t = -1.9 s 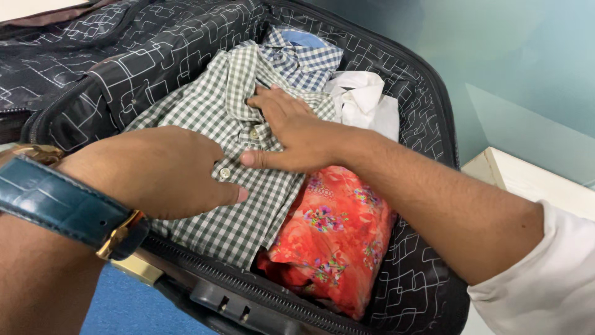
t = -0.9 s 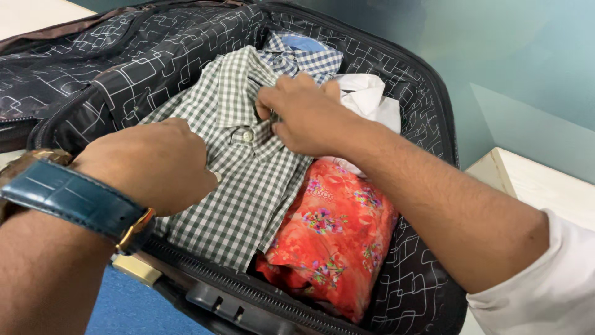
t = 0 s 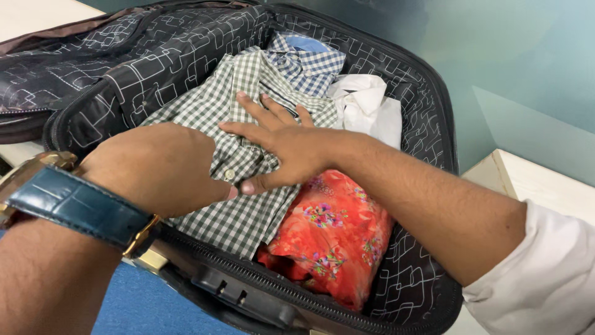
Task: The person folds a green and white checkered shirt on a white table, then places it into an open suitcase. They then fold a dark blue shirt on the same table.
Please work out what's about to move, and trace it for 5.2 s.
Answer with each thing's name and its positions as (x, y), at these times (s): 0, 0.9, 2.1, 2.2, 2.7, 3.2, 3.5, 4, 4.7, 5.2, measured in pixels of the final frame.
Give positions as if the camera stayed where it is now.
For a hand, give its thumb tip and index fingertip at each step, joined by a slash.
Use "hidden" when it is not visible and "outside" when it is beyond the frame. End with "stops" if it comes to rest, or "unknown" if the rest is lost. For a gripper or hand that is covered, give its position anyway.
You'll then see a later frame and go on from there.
left hand: (228, 192)/(190, 175) (362, 232)/(366, 127) outside outside outside outside outside outside outside outside
right hand: (247, 200)/(219, 127) (380, 217)/(386, 148) outside outside outside outside outside outside outside outside

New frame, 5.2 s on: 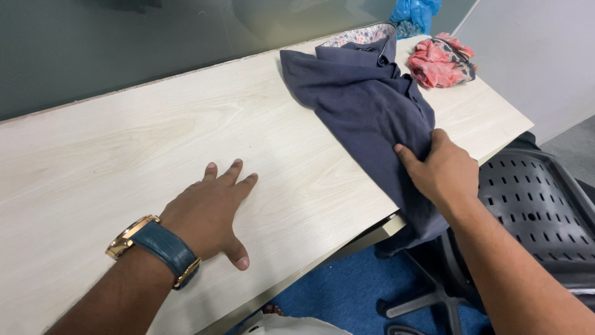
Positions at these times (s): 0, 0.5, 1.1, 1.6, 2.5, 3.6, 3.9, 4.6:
dark blue button-up shirt: (377, 121) (292, 182) (133, 246) outside outside outside outside outside
left hand: (240, 274)/(253, 181) (247, 156)/(270, 189) (111, 221)/(151, 177) outside/(37, 270) outside outside outside outside
right hand: (397, 150)/(433, 145) (262, 267)/(274, 240) (207, 135)/(214, 143) (106, 218)/(90, 232) outside outside outside outside

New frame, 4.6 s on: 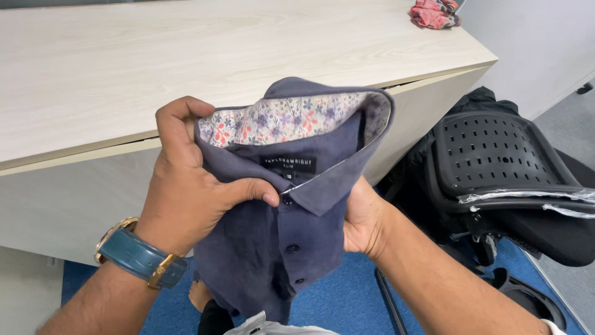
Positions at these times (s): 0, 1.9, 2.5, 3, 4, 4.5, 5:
dark blue button-up shirt: (274, 214) (179, 103) (191, 116) (191, 104) (200, 108) (205, 110) (210, 110)
left hand: (278, 191)/(206, 107) (120, 9)/outside (191, 59)/(177, 49) (196, 55)/(160, 40) (209, 75)/(194, 77) (221, 84)/(188, 76) (226, 84)/(179, 61)
right hand: (313, 151)/(272, 174) (251, 19)/outside (227, 107)/(250, 74) (224, 103)/(248, 73) (224, 68)/(250, 67) (215, 63)/(236, 61) (222, 77)/(198, 34)

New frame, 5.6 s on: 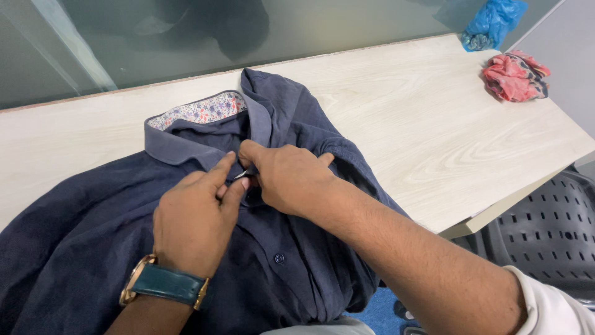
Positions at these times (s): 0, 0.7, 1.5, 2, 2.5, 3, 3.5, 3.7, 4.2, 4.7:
dark blue button-up shirt: (242, 242) (244, 250) (229, 251) (229, 253) (238, 250) (240, 251) (236, 254) (238, 251) (232, 244) (224, 241)
left hand: (246, 187)/(231, 154) (239, 187)/(234, 180) (232, 198)/(232, 203) (224, 195)/(231, 203) (228, 195)/(219, 198) (232, 196)/(227, 197) (237, 189)/(227, 182) (234, 212)/(215, 201) (221, 197)/(210, 190) (206, 177)/(202, 163)
right hand: (258, 182)/(252, 166) (252, 184)/(251, 168) (236, 208)/(240, 210) (233, 202)/(237, 207) (238, 196)/(243, 205) (240, 197)/(239, 202) (239, 192)/(239, 193) (242, 201)/(241, 202) (252, 194)/(254, 199) (225, 159)/(202, 114)

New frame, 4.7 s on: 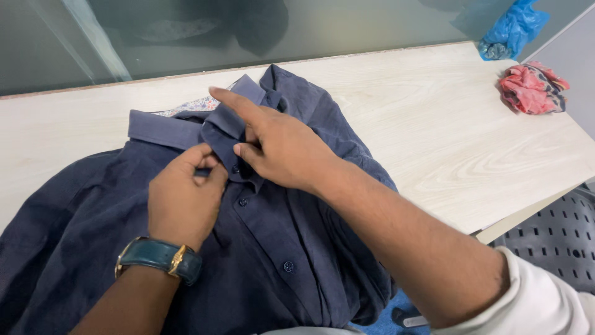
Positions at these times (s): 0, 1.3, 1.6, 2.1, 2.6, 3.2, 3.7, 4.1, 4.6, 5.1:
dark blue button-up shirt: (237, 233) (250, 236) (249, 236) (249, 236) (249, 234) (248, 236) (244, 237) (244, 237) (243, 234) (247, 232)
left hand: (223, 168)/(220, 154) (247, 154)/(239, 157) (243, 162)/(237, 162) (245, 163)/(242, 167) (246, 162)/(248, 167) (251, 165)/(243, 165) (242, 165)/(234, 165) (239, 164)/(205, 154) (236, 163)/(213, 155) (240, 166)/(226, 163)
right hand: (244, 152)/(225, 106) (257, 147)/(272, 140) (250, 159)/(264, 151) (257, 170)/(270, 144) (262, 168)/(270, 142) (253, 174)/(266, 142) (250, 175)/(262, 140) (249, 173)/(262, 144) (250, 168)/(261, 152) (255, 169)/(262, 152)

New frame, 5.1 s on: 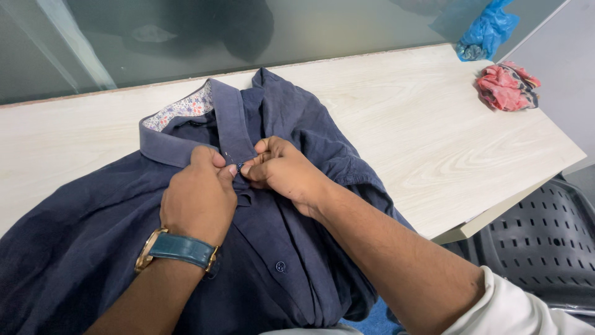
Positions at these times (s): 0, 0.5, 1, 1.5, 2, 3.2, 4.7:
dark blue button-up shirt: (242, 233) (247, 229) (278, 237) (274, 233) (289, 227) outside (162, 244)
left hand: (231, 168)/(217, 166) (248, 168)/(225, 165) (273, 137)/(285, 169) (256, 153)/(294, 178) (246, 182)/(280, 199) outside/(74, 298) outside
right hand: (246, 170)/(252, 153) (296, 142)/(304, 126) (326, 187)/(312, 165) (340, 173)/(313, 195) (308, 223)/(286, 197) (248, 292)/(229, 241) unknown

